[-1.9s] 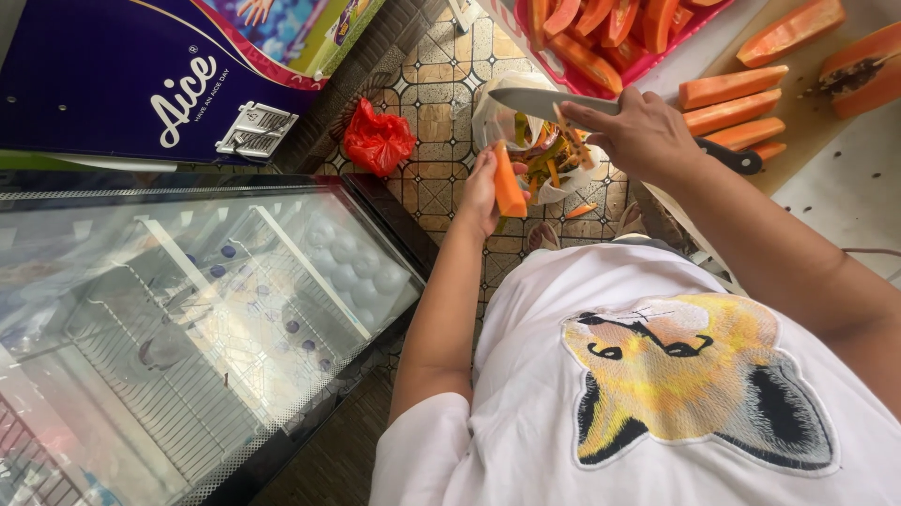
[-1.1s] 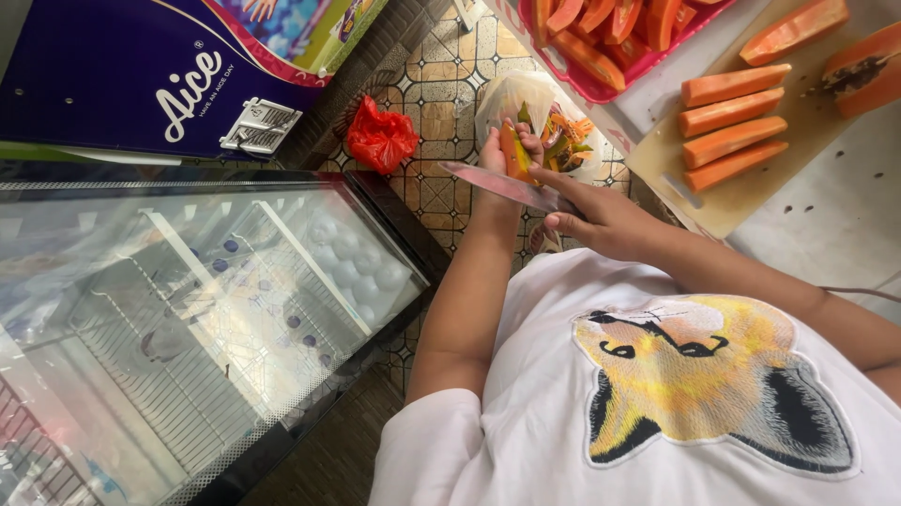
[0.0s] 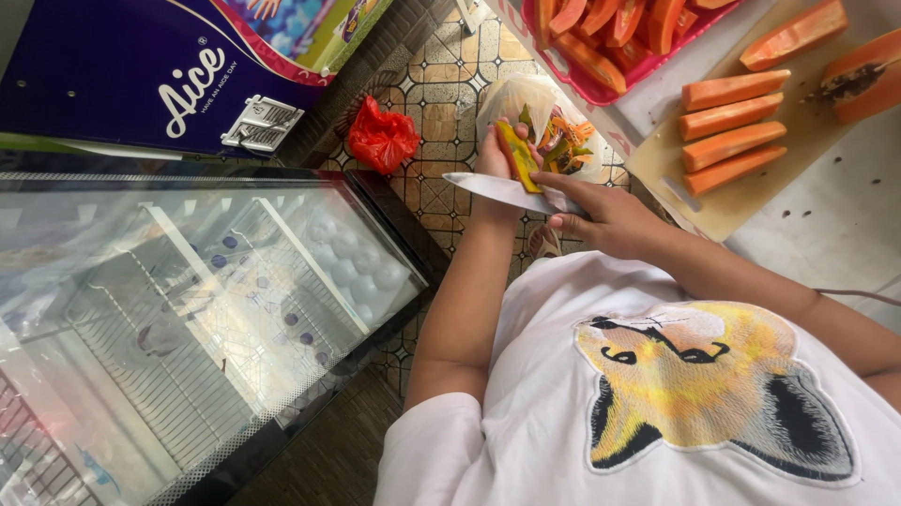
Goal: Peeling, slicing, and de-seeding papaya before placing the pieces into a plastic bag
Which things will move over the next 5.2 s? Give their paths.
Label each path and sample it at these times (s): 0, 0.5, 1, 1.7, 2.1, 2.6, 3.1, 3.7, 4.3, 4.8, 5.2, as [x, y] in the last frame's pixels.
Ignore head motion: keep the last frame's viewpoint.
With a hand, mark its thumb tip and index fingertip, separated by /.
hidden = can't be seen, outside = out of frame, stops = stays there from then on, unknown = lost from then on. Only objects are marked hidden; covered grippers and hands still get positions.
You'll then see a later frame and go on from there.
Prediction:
kitchen knife with black handle: [532, 198] [540, 171] [541, 129] [558, 115] [528, 185] [523, 207] [516, 195] [519, 178] [523, 172] [526, 161] [522, 149]
papaya slice with yellow-green skin: [520, 157] [536, 185] [515, 189] [508, 183] [511, 167] [503, 162] [499, 165] [514, 191] [509, 197] [514, 197] [512, 188]
left hand: [491, 127]/[508, 124] [516, 138]/[533, 135] [495, 151]/[515, 147] [489, 142]/[505, 145] [502, 120]/[516, 131] [482, 126]/[496, 126] [476, 123]/[492, 120] [494, 141]/[516, 137] [529, 205]/[524, 122] [545, 199]/[531, 114] [551, 190]/[534, 115]
right hand: [546, 215]/[530, 171] [555, 190]/[536, 149] [562, 153]/[546, 119] [579, 149]/[566, 135] [548, 201]/[529, 167] [540, 220]/[514, 179] [532, 207]/[508, 165] [535, 194]/[517, 155] [552, 198]/[531, 150] [549, 187]/[547, 125] [559, 177]/[546, 127]

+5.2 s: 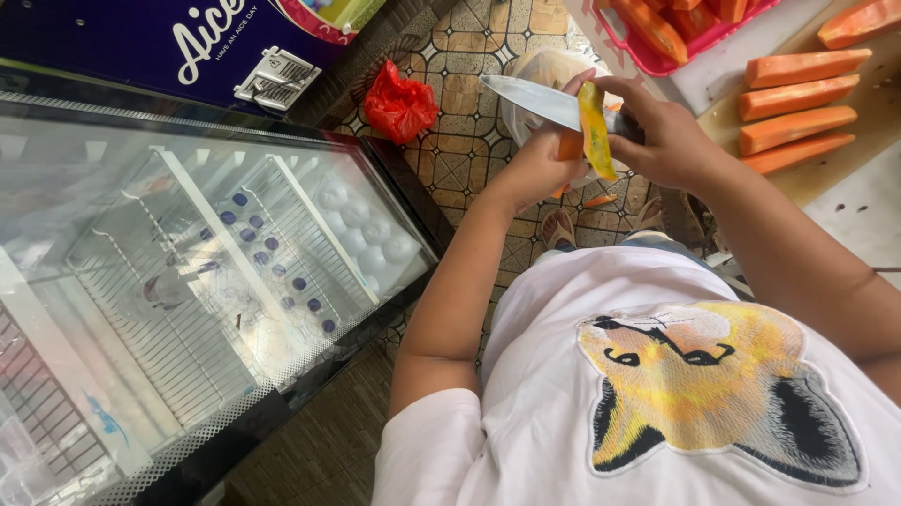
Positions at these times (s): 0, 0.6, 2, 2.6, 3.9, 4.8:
kitchen knife with black handle: [570, 111] [574, 99] outside outside outside outside
papaya slice with yellow-green skin: [570, 145] [576, 139] [790, 147] hidden [796, 178] [796, 178]
left hand: [603, 155]/[592, 71] [590, 168]/[582, 86] [736, 180]/[811, 144] [845, 151]/outside outside outside
right hand: [607, 143]/[599, 88] [596, 129]/[592, 98] [898, 139]/outside outside outside outside

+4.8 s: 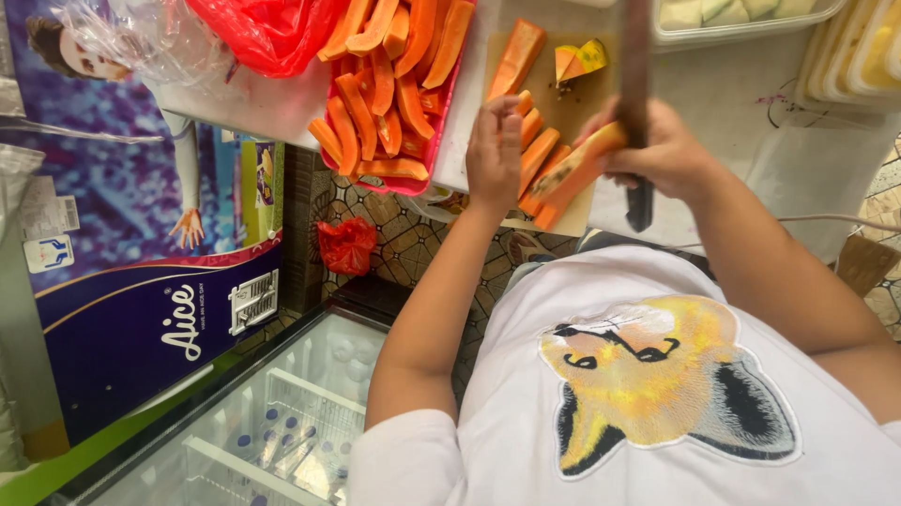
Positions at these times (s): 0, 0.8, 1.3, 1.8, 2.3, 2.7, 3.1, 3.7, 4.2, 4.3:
kitchen knife with black handle: [635, 105] [409, 322] [410, 329] [404, 317] [403, 314] [400, 300] [397, 292] [389, 246] [429, 230] [425, 229]
tapered papaya wedge: [580, 162] [415, 275] [415, 276] [428, 280] [422, 283] [426, 286] [423, 282] [417, 268] [406, 283] [403, 280]
left hand: [512, 119]/[519, 104] [390, 262]/[403, 246] [392, 265]/[398, 255] [405, 265]/[414, 252] [396, 266]/[404, 253] [399, 268]/[406, 255] [399, 265]/[404, 251] [396, 243]/[412, 236] [384, 264]/[389, 254] [381, 261]/[384, 252]
right hand: [598, 162]/[604, 130] [423, 334]/[409, 302] [427, 337]/[408, 307] [423, 326]/[404, 300] [420, 322]/[402, 298] [415, 308]/[400, 283] [413, 298]/[398, 275] [406, 257]/[396, 231] [420, 240]/[441, 220] [423, 246]/[440, 221]

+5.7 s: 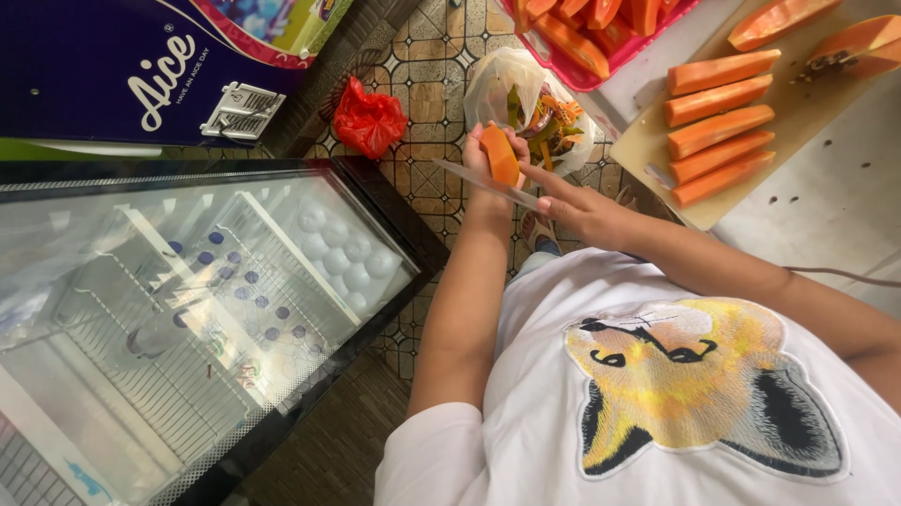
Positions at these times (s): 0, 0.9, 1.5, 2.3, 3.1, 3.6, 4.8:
kitchen knife with black handle: [514, 194] [513, 191] [510, 176] [516, 151] [561, 177] [489, 236] [492, 214]
tapered papaya wedge: [500, 156] [496, 152] [513, 165] [517, 196] [459, 239] [481, 186] [487, 193]
left hand: [480, 122]/[493, 123] [478, 124]/[487, 119] [490, 127]/[506, 122] [512, 141]/[530, 150] [438, 206]/[456, 205] [466, 156]/[482, 157] [470, 152]/[487, 151]
right hand: [537, 196]/[518, 162] [526, 210]/[508, 173] [531, 199]/[516, 157] [527, 165]/[517, 139] [525, 124]/[531, 128] [505, 243]/[487, 201] [512, 230]/[497, 190]

